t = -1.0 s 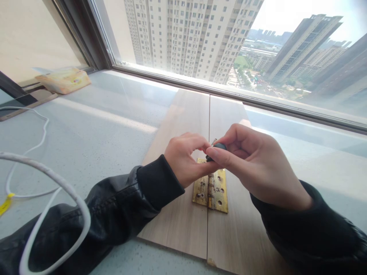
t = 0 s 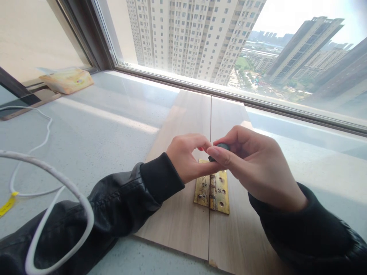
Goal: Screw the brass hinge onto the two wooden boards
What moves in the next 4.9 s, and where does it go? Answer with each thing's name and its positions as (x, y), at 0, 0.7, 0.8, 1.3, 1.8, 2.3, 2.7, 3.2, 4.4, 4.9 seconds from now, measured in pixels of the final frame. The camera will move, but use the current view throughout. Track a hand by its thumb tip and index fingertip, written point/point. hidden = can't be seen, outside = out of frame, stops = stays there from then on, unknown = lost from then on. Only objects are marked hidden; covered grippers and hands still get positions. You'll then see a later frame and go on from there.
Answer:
black-handled screwdriver: (218, 151) (216, 158) (215, 153) (215, 166) (218, 154) (217, 155) (220, 151) (221, 157) (218, 153) (218, 155)
left hand: (227, 165)/(213, 158) (226, 170)/(213, 160) (227, 169)/(210, 159) (228, 176)/(231, 175) (229, 173)/(218, 160) (223, 167)/(221, 160) (225, 169)/(214, 160) (224, 171)/(222, 170) (228, 171)/(215, 159) (225, 166)/(222, 164)
right hand: (205, 152)/(219, 152) (211, 159)/(210, 156) (205, 158)/(212, 157) (215, 163)/(204, 151) (209, 157)/(216, 156) (217, 159)/(212, 152) (209, 154)/(230, 155) (218, 161)/(217, 157) (208, 159)/(218, 159) (218, 154)/(209, 150)

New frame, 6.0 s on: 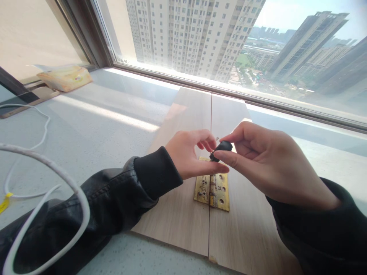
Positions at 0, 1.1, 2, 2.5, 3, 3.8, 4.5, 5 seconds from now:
black-handled screwdriver: (221, 150) (222, 152) (221, 146) (223, 149) (223, 147) (224, 150) (221, 150) (223, 160)
left hand: (228, 172)/(217, 154) (222, 165)/(217, 162) (226, 161)/(217, 157) (228, 164)/(225, 157) (225, 161)/(225, 159) (227, 164)/(218, 162) (224, 164)/(217, 159) (224, 178)/(216, 172)
right hand: (218, 152)/(228, 151) (210, 153)/(219, 152) (214, 148)/(213, 139) (216, 150)/(223, 149) (214, 151)/(215, 148) (208, 148)/(233, 156) (212, 151)/(229, 154) (213, 163)/(226, 161)

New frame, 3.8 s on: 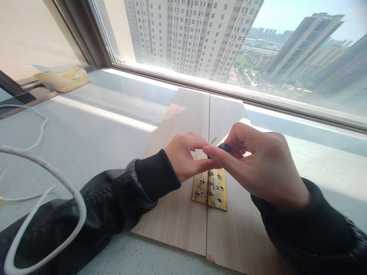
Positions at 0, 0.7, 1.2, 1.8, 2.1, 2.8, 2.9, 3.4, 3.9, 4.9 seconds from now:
black-handled screwdriver: (221, 150) (218, 150) (220, 160) (219, 162) (221, 174) (225, 170) (226, 171) (221, 174) stops
left hand: (224, 164)/(216, 162) (221, 164)/(215, 159) (221, 177)/(213, 172) (223, 180)/(223, 171) (224, 194)/(228, 185) (224, 182)/(223, 177) (224, 182)/(226, 177) (226, 190)/(229, 187) (225, 189)/(227, 185) (225, 189)/(222, 182)
right hand: (206, 148)/(230, 156) (209, 151)/(226, 154) (210, 163)/(223, 161) (212, 169)/(221, 165) (210, 181)/(232, 183) (219, 175)/(220, 168) (225, 179)/(216, 169) (213, 187)/(217, 175) (213, 188)/(221, 180) (217, 184)/(218, 172)

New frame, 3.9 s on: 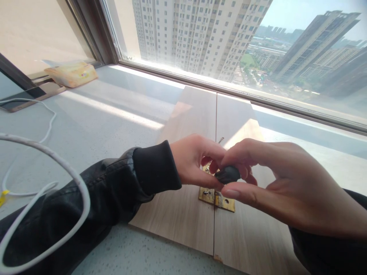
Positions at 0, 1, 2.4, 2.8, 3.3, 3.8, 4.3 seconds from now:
left hand: (230, 190)/(233, 185) (231, 189)/(227, 183) (229, 197)/(228, 182) (227, 188)/(215, 180) (232, 195)/(217, 174) (228, 194)/(225, 183) (228, 193)/(225, 189)
right hand: (217, 187)/(226, 179) (222, 184)/(223, 171) (228, 190)/(224, 179) (211, 180)/(234, 175) (213, 175)/(233, 179) (225, 184)/(228, 176) (225, 186)/(216, 176)

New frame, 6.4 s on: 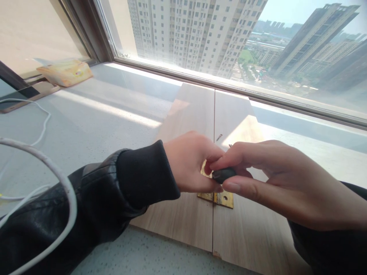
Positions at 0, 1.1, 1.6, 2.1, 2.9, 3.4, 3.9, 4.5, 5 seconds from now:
black-handled screwdriver: (222, 176) (224, 159) (222, 177) (215, 172) (218, 178) (214, 183) (217, 176) (217, 181) (215, 175)
left hand: (224, 189)/(226, 183) (230, 175)/(204, 169) (221, 183)/(219, 187) (217, 194)/(218, 179) (223, 188)/(228, 186) (217, 192)/(227, 192) (228, 193)/(231, 185) (220, 195)/(230, 198) (226, 194)/(194, 178)
right hand: (222, 187)/(218, 180) (213, 152)/(260, 169) (225, 191)/(215, 179) (209, 183)/(213, 174) (222, 192)/(221, 181) (222, 190)/(195, 181) (219, 181)/(210, 180) (216, 195)/(201, 185) (208, 186)/(227, 185)

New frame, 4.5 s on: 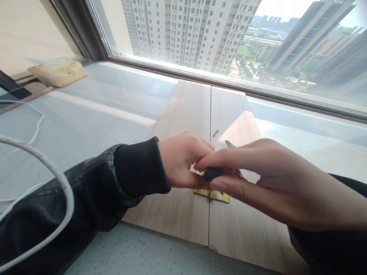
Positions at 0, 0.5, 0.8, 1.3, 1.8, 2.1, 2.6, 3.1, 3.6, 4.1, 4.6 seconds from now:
black-handled screwdriver: (213, 174) (211, 168) (212, 171) (214, 162) (199, 147) (188, 156) (204, 158) (206, 160) (204, 149) (212, 145) (209, 143)
left hand: (216, 188)/(225, 190) (222, 186)/(192, 173) (212, 181)/(201, 180) (215, 172)/(219, 174) (229, 158)/(197, 159) (208, 161)/(189, 162) (223, 167)/(194, 165) (220, 163)/(206, 160) (203, 162)/(208, 156) (207, 158)/(207, 150) (210, 159)/(208, 153)
right hand: (211, 186)/(198, 178) (204, 178)/(222, 177) (205, 171)/(234, 180) (212, 159)/(240, 182) (232, 121)/(267, 150) (219, 118)/(247, 143) (216, 124)/(248, 144) (199, 152)/(245, 166) (221, 154)/(194, 149) (209, 156)/(201, 145) (202, 150)/(207, 141)

